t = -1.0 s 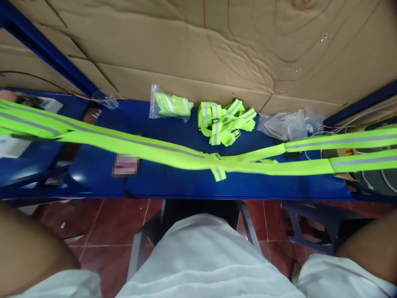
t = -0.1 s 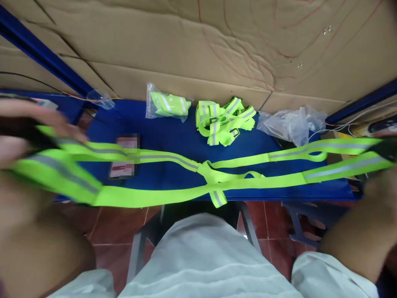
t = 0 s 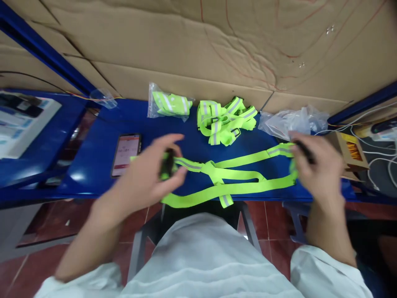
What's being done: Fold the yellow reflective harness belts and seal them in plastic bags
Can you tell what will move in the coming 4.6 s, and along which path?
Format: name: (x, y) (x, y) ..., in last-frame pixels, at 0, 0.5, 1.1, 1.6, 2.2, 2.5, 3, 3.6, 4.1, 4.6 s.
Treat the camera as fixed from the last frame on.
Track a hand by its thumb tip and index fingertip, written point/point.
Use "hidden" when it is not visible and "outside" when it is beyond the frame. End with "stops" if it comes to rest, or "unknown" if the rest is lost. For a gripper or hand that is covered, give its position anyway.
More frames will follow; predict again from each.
yellow reflective harness belt: (217, 177) (216, 178) (217, 181) (220, 168) (242, 177) (235, 163) (230, 126) (224, 118) (231, 104) (231, 95)
left hand: (179, 165)/(177, 137) (218, 181)/(222, 148) (223, 184)/(233, 142) (215, 153)/(222, 137) (231, 175)/(244, 119) (239, 139)/(233, 118) (237, 66)/(231, 85) (227, 84)/(231, 96) (201, 24)/(237, 100) unknown
right hand: (277, 154)/(271, 137) (237, 162)/(222, 150) (224, 161)/(214, 152) (218, 182)/(227, 153) (280, 152)/(255, 150) (262, 120)/(243, 132) (277, 70)/(232, 95) (238, 93)/(228, 103) (279, 82)/(250, 99) (281, 75)/(259, 101)

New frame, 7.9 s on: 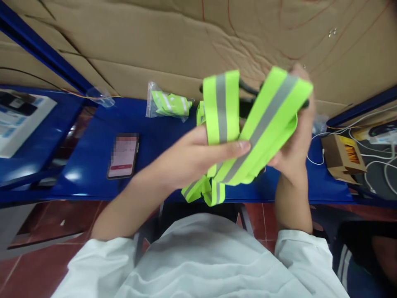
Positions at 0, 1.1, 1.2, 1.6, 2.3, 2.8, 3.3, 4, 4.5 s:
yellow reflective harness belt: (242, 132) (220, 167) (220, 167) (218, 167) (217, 169) (218, 169) (219, 164) (223, 161) (218, 161)
left hand: (267, 143)/(272, 137) (239, 164)/(237, 161) (237, 165)/(237, 162) (233, 167)/(233, 166) (231, 167)/(228, 166) (231, 167)/(227, 166) (235, 167)/(236, 167) (232, 175)/(232, 183) (232, 167)/(231, 177)
right hand: (259, 142)/(282, 79) (234, 131)/(232, 132) (232, 134)/(230, 132) (231, 142)/(229, 136) (219, 160)/(217, 140) (219, 158)/(218, 144) (224, 148)/(222, 139) (228, 140)/(226, 149) (218, 169)/(216, 142)

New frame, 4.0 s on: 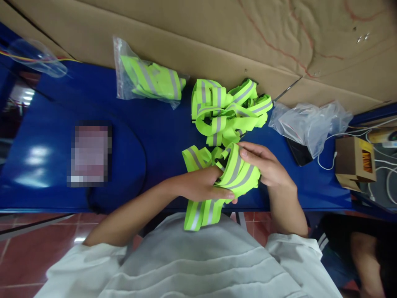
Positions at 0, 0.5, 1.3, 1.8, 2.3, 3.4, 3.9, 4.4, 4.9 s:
yellow reflective harness belt: (226, 176) (219, 176) (227, 177) (227, 171) (224, 172) (239, 170) (237, 169) (229, 169) (226, 168)
left hand: (238, 198)/(236, 205) (238, 187)/(235, 196) (234, 197)/(235, 202) (236, 185)/(233, 193) (235, 191)/(235, 192) (239, 194)/(235, 196) (234, 195)/(238, 193) (236, 188)/(242, 192) (233, 186)/(224, 188)
right hand: (237, 152)/(231, 158) (220, 187)/(218, 148) (239, 161)/(239, 168) (239, 151)/(237, 141) (218, 184)/(220, 146) (260, 155)/(242, 154) (253, 153)/(233, 158) (238, 155)/(231, 144) (217, 181)/(223, 141)

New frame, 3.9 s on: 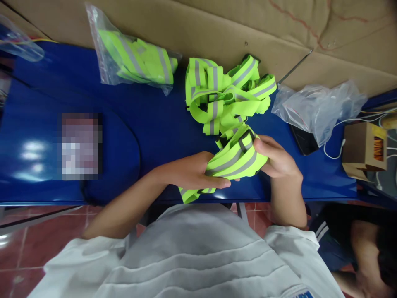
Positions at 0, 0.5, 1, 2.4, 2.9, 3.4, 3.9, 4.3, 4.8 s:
yellow reflective harness belt: (234, 159) (227, 159) (223, 157) (241, 142) (249, 151) (245, 162) (243, 152) (231, 154) (229, 149)
left hand: (231, 187)/(237, 184) (234, 179)/(241, 183) (231, 177)/(222, 179) (218, 155)/(207, 138) (224, 174)/(231, 150) (234, 175)/(235, 157) (231, 169)/(227, 157) (235, 155)/(219, 147) (230, 150)/(228, 148)
right hand: (252, 140)/(231, 147) (236, 143)/(229, 132) (213, 171)/(219, 128) (247, 141)/(256, 113) (244, 169)/(247, 132) (243, 176)/(244, 144) (248, 152)/(255, 109) (238, 148)/(243, 115) (234, 144)/(244, 113)

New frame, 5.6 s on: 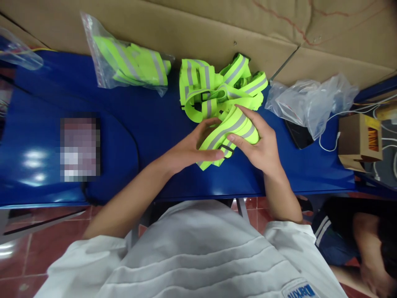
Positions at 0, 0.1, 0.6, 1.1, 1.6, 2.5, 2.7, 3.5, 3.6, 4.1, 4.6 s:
yellow reflective harness belt: (228, 137) (230, 135) (238, 143) (231, 153) (234, 158) (240, 152) (231, 161) (201, 177) (196, 175) (187, 187) (222, 198)
clear plastic bag: hidden hidden hidden hidden hidden hidden hidden hidden hidden (304, 102) (245, 132)
left hand: (225, 152)/(224, 120) (228, 158)/(226, 123) (235, 174)/(235, 164) (234, 172)/(229, 172) (235, 184)/(226, 186) (223, 178)/(219, 148) (226, 188)/(217, 151) (204, 212)/(198, 158) (202, 203)/(197, 160) (182, 203)/(194, 172) (224, 219)/(222, 172)
right hand: (230, 138)/(235, 107) (232, 138)/(236, 107) (237, 149)/(237, 119) (237, 134)/(228, 127) (219, 177)/(231, 132) (230, 168)/(252, 146) (221, 180)/(242, 155) (203, 191)/(202, 162) (196, 192)/(199, 164) (284, 122)/(289, 109) (240, 156)/(239, 154)

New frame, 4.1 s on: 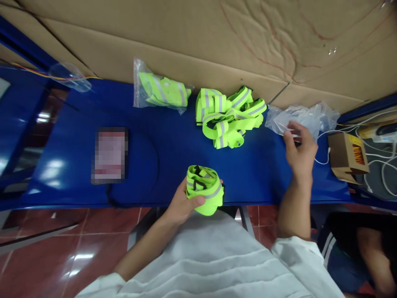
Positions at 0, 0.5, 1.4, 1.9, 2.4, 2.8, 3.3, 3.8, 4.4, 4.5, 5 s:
yellow reflective harness belt: (205, 189) (233, 200) (220, 189) (217, 175) (222, 170) (226, 168) (226, 165) (226, 163) (233, 167) (234, 168) (229, 168)
clear plastic bag: (295, 123) (250, 145) (242, 161) (234, 153) (232, 150) (233, 150) (233, 151) (229, 151) (234, 156) (234, 157) (231, 161)
left hand: (204, 200)/(208, 177) (236, 217)/(231, 179) (230, 194)/(221, 179) (223, 177)/(212, 168) (212, 164)/(219, 166) (216, 167)/(221, 167) (216, 166)/(225, 167) (224, 181)/(217, 163) (221, 175)/(224, 170) (223, 174)/(227, 170) (230, 180)/(236, 177)
right hand: (281, 138)/(283, 127) (246, 165)/(245, 163) (240, 189)/(233, 185) (219, 198)/(221, 179) (223, 183)/(218, 174) (218, 186)/(223, 176) (217, 183)/(225, 175) (229, 183)/(234, 172) (234, 183)/(241, 177) (231, 184)/(239, 176) (228, 185)/(240, 172)

